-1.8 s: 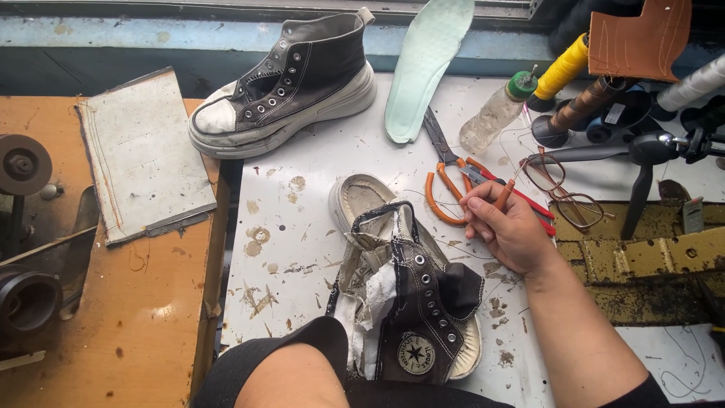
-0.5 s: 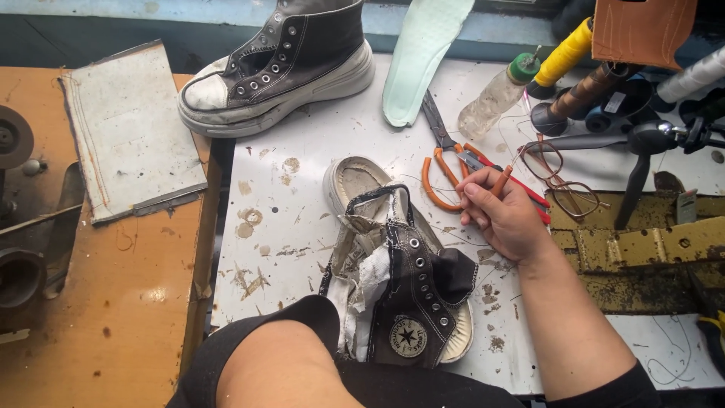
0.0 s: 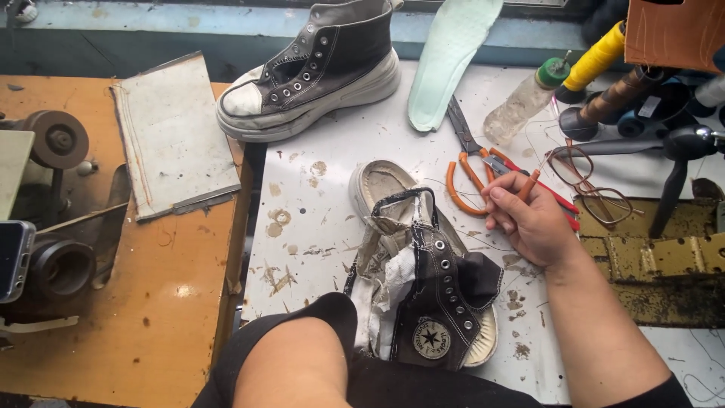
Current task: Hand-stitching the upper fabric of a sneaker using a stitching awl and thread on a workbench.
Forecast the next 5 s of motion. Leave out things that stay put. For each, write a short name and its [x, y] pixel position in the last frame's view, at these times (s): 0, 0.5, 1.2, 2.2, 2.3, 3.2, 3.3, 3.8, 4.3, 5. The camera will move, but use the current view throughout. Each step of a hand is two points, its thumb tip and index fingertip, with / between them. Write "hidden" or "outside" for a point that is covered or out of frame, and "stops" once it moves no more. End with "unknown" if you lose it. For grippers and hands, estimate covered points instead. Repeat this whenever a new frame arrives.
black canvas sneaker upper: [421, 288] [421, 288] [421, 288] [433, 327] [427, 324] [440, 327] [440, 327] [442, 329] [434, 332] [438, 327]
orange-handled stitching awl: [527, 187] [520, 185] [501, 240] [498, 316] [495, 322] [483, 297] [482, 297] [488, 297] [458, 293] [454, 293]
right hand: [491, 192]/[483, 190] [488, 190]/[481, 189] [465, 232]/[460, 228] [446, 311]/[467, 316] [451, 321]/[460, 314] [479, 290]/[476, 287] [479, 291]/[475, 288] [481, 290]/[468, 291] [460, 295]/[456, 282] [454, 297]/[451, 281]

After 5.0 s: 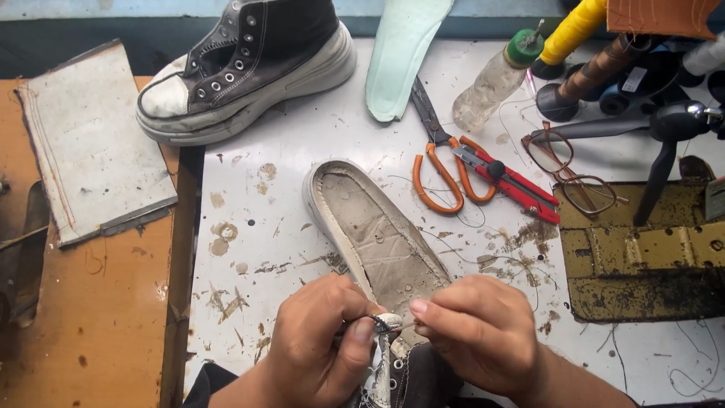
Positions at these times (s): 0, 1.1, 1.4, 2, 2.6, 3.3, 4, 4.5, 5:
black canvas sneaker upper: [402, 368] [395, 373] [400, 374] [386, 320] [392, 341] outside outside outside outside
orange-handled stitching awl: [421, 322] [420, 316] [426, 316] [421, 330] [452, 345] outside outside outside outside
left hand: [365, 324]/[369, 323] [373, 309]/[369, 321] [395, 314]/[385, 319] [385, 317]/[369, 317] [379, 315]/[386, 320] unknown
right hand: [422, 325]/[418, 309] [420, 321]/[419, 307] [428, 328]/[427, 311] [399, 340]/[416, 332] [414, 351]/[435, 349] outside outside outside outside

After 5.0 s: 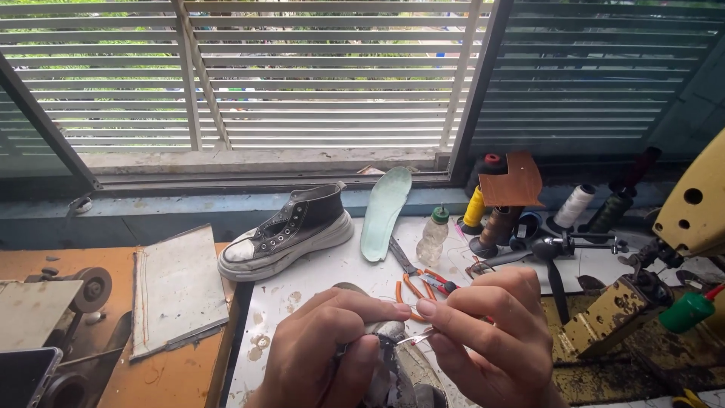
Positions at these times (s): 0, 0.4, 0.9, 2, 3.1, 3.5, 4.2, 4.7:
black canvas sneaker upper: [394, 376] [397, 375] [398, 372] [396, 367] [406, 375] [404, 379] [405, 366] [391, 348]
orange-handled stitching awl: [428, 335] [424, 339] [454, 331] [454, 347] [429, 342] [428, 348] [487, 287] [439, 320]
left hand: [369, 340]/[360, 348] [374, 343]/[367, 350] [384, 330]/[375, 338] [382, 314]/[368, 332] [390, 332]/[372, 351] [384, 347]/[372, 359] [412, 288]/[410, 297] [376, 285]/[376, 304]
right hand: [436, 334]/[424, 307] [427, 339]/[420, 311] [453, 347]/[431, 324] [432, 351]/[425, 342] [434, 322]/[433, 327] [429, 352]/[424, 325] [465, 310]/[471, 284] [406, 316]/[422, 323]

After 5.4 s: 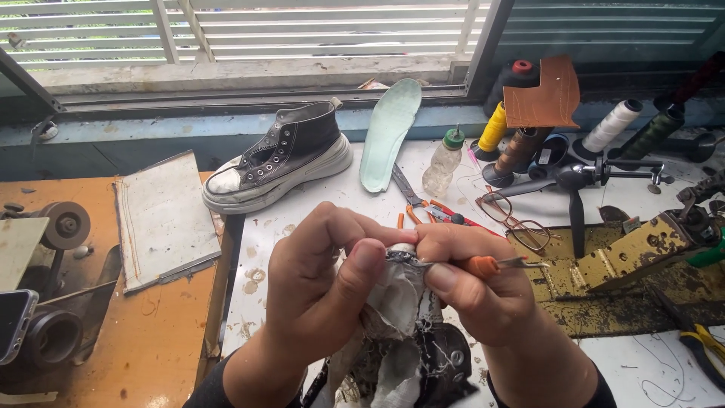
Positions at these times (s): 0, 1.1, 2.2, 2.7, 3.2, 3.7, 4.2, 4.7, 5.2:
black canvas sneaker upper: [402, 334] [377, 240] [389, 284] [384, 277] [383, 278] [374, 292] [390, 281] [406, 283] [391, 300]
orange-handled stitching awl: [487, 266] [465, 242] [471, 254] [482, 260] [486, 287] [478, 268] [474, 241] [472, 235] [466, 214]
left hand: [371, 246]/[372, 259] [390, 254]/[378, 209] [323, 259]/[374, 224] [358, 302]/[370, 228] [374, 301]/[376, 215] [359, 238]/[368, 211] [370, 216]/[334, 202] [406, 257]/[387, 244] [397, 264]/[372, 266]
right hand: [434, 271]/[440, 287] [412, 251]/[434, 234] [417, 262]/[415, 198] [425, 243]/[411, 200] [424, 248]/[436, 225] [427, 234]/[413, 236] [426, 215]/[425, 225] [425, 218]/[419, 235] [424, 215]/[421, 242]

